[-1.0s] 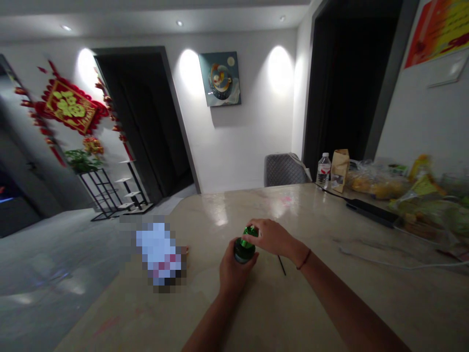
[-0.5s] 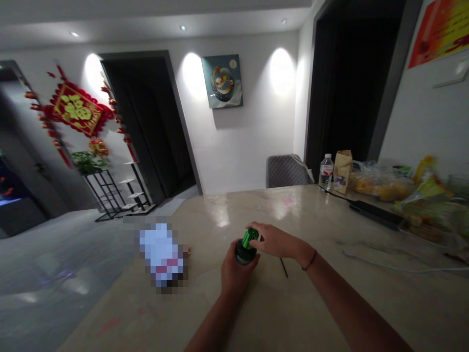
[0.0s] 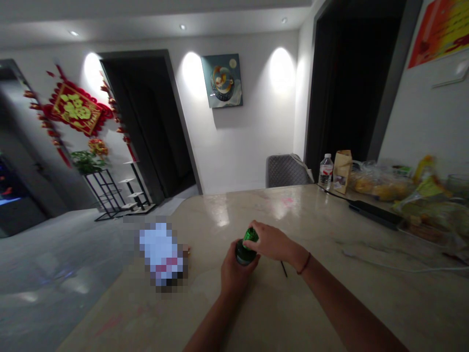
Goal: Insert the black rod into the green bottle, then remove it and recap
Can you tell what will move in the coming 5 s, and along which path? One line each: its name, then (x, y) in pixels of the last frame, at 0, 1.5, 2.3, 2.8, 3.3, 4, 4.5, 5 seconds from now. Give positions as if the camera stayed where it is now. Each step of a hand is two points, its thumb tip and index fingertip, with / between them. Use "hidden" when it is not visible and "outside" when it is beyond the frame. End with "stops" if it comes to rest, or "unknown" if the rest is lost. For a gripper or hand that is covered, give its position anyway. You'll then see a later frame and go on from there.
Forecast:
dark green glass bottle: (245, 254) (244, 251) (244, 251) (243, 250) (243, 249) (252, 237) (257, 241) (257, 244)
shiny green bottle cap: (251, 237) (289, 228) (295, 235) stops
thin black rod: (284, 269) (284, 269) (284, 269) (278, 249) (276, 245) (282, 248) stops
short white stick: hidden (272, 239) (272, 239) (269, 236) (264, 240) (269, 238) (273, 228) (260, 214)
left hand: (256, 256)/(243, 242) (255, 254)/(242, 242) (255, 253)/(242, 242) (255, 254)/(241, 241) (256, 252)/(242, 240) (263, 239)/(251, 233) (266, 245)/(253, 233) (264, 257)/(256, 238)
right hand: (246, 245)/(248, 233) (290, 233)/(286, 227) (279, 226)/(279, 220) (278, 247)/(276, 241) (278, 247)/(277, 240) (275, 239)/(277, 238) (277, 217)/(278, 220) (267, 205)/(264, 204)

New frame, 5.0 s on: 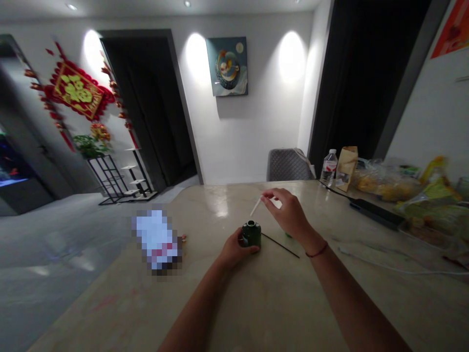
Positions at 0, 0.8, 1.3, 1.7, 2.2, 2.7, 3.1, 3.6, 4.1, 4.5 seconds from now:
thin black rod: (277, 242) (277, 242) (277, 242) (264, 234) (264, 236) (270, 206) (275, 193) (256, 205) (257, 211) (258, 213)
short white stick: (256, 206) (248, 224) hidden hidden hidden hidden hidden hidden hidden hidden
left hand: (258, 249)/(251, 230) (249, 258)/(249, 231) (246, 256)/(250, 232) (250, 254)/(249, 232) stops
right hand: (263, 198)/(261, 197) (250, 220)/(249, 221) (255, 214)/(252, 215) (265, 234)/(267, 233) (266, 236)/(266, 236) (269, 204)/(269, 202) (278, 187)/(275, 185) (252, 209)/(252, 209) (253, 214)/(255, 215) (259, 220)/(260, 219)

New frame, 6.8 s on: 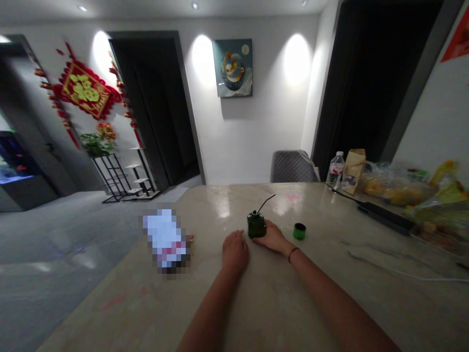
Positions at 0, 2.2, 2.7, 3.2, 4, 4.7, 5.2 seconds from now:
dark green glass bottle: (256, 226) (255, 215) stops
thin black rod: (262, 205) (250, 196) (249, 194) (248, 192) (252, 189) stops
left hand: (242, 243)/(243, 231) (244, 242)/(246, 237) (245, 242)/(245, 237) (245, 242)/(245, 236) (245, 242)/(245, 237) (245, 242)/(245, 236) (240, 242)/(244, 220)
right hand: (254, 240)/(258, 225) (254, 228)/(257, 213) unknown

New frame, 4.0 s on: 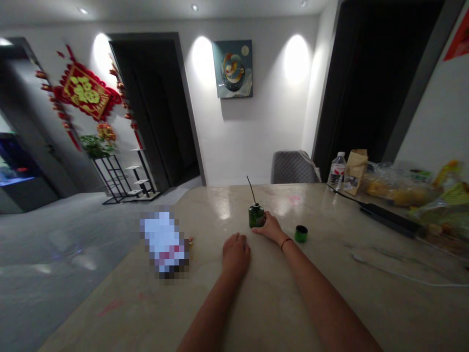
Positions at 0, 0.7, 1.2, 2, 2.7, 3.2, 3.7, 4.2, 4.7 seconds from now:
shiny green bottle cap: (301, 234) (301, 234) (301, 234) (301, 234) (301, 234) (302, 232) (263, 200) (254, 202) (255, 202)
thin black rod: (252, 191) (254, 190) (254, 189) (254, 189) (281, 180) (261, 232) (261, 232) (261, 232) (264, 228)
short white stick: hidden hidden hidden hidden (267, 199) (295, 244) stops
left hand: (245, 245)/(246, 240) (246, 245)/(246, 239) (241, 245)/(245, 222) (250, 240)/(248, 243) (252, 240)/(247, 249) stops
right hand: (253, 230)/(260, 217) (255, 230)/(257, 217) (272, 234)/(276, 209) (259, 208)/(261, 198) (272, 184)/(273, 189) (297, 238)/(299, 236) (260, 196)/(259, 193) (254, 209)/(254, 197) (260, 232)/(259, 234)

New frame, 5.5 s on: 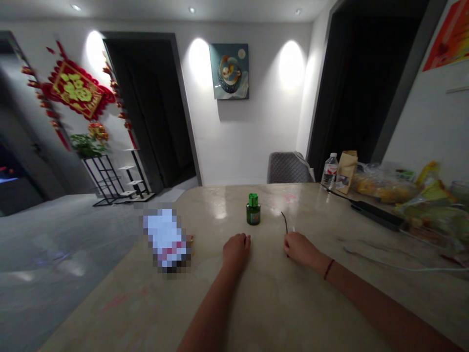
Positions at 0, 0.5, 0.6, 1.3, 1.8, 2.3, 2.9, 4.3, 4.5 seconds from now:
dark green glass bottle: (253, 214) (253, 214) (253, 214) (253, 215) (250, 225) (249, 233) (249, 234) (246, 217) (246, 217)
shiny green bottle cap: (253, 199) (253, 199) (253, 199) (253, 200) (250, 209) (250, 217) (249, 219) (245, 203) (245, 203)
thin black rod: (287, 232) (280, 232) (280, 232) (280, 232) (280, 232) (280, 232) (280, 232) (266, 221) (267, 225)
short white stick: (295, 230) (295, 244) (287, 242) (276, 229) (276, 229) (276, 229) (276, 229) (268, 224) (268, 224)
left hand: (248, 236)/(246, 244) (248, 236)/(246, 244) (248, 237)/(246, 244) (248, 237)/(246, 245) (250, 237)/(235, 222) (256, 243)/(247, 230) (257, 243)/(245, 230) (243, 240)/(241, 229) (240, 235)/(239, 239)
right hand: (287, 245)/(285, 248) (287, 241)/(291, 240) (286, 240)/(283, 236) (251, 212)/(255, 197) (248, 219)/(247, 214) (256, 228)/(248, 225) (263, 202)/(262, 207) (269, 231)/(262, 229) (267, 227)/(264, 225)

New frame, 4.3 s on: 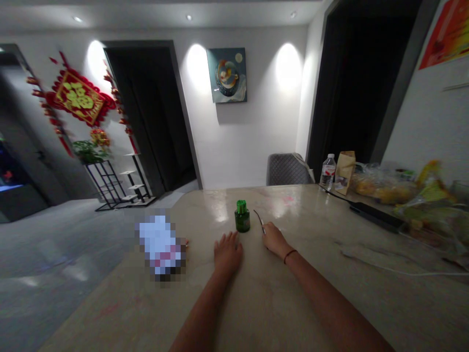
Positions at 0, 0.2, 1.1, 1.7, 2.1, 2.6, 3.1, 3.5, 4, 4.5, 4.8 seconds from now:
dark green glass bottle: (243, 221) (243, 221) (243, 221) (242, 223) (244, 228) (244, 239) (244, 240) (243, 239) (249, 241) stops
shiny green bottle cap: (241, 206) (241, 206) (241, 206) (242, 207) (243, 211) (244, 225) (246, 225) (249, 222) stops
thin black rod: (262, 225) (262, 229) (264, 238) (265, 244) stops
left hand: (239, 244)/(238, 233) (235, 240)/(235, 243) (227, 227)/(239, 248) (233, 237)/(227, 227) (237, 238)/(232, 228) (256, 247)/(244, 226) (254, 246)/(242, 232) (253, 243)/(240, 230) (259, 248)/(248, 229) unknown
right hand: (265, 235)/(259, 233) (263, 231)/(261, 229) (257, 212)/(259, 235) (235, 215)/(241, 206) (238, 219)/(242, 213) (240, 239)/(240, 227) (238, 232)/(246, 233) (243, 228)/(246, 220) (246, 234)/(243, 218) (245, 235)/(244, 214) (244, 233)/(246, 219)

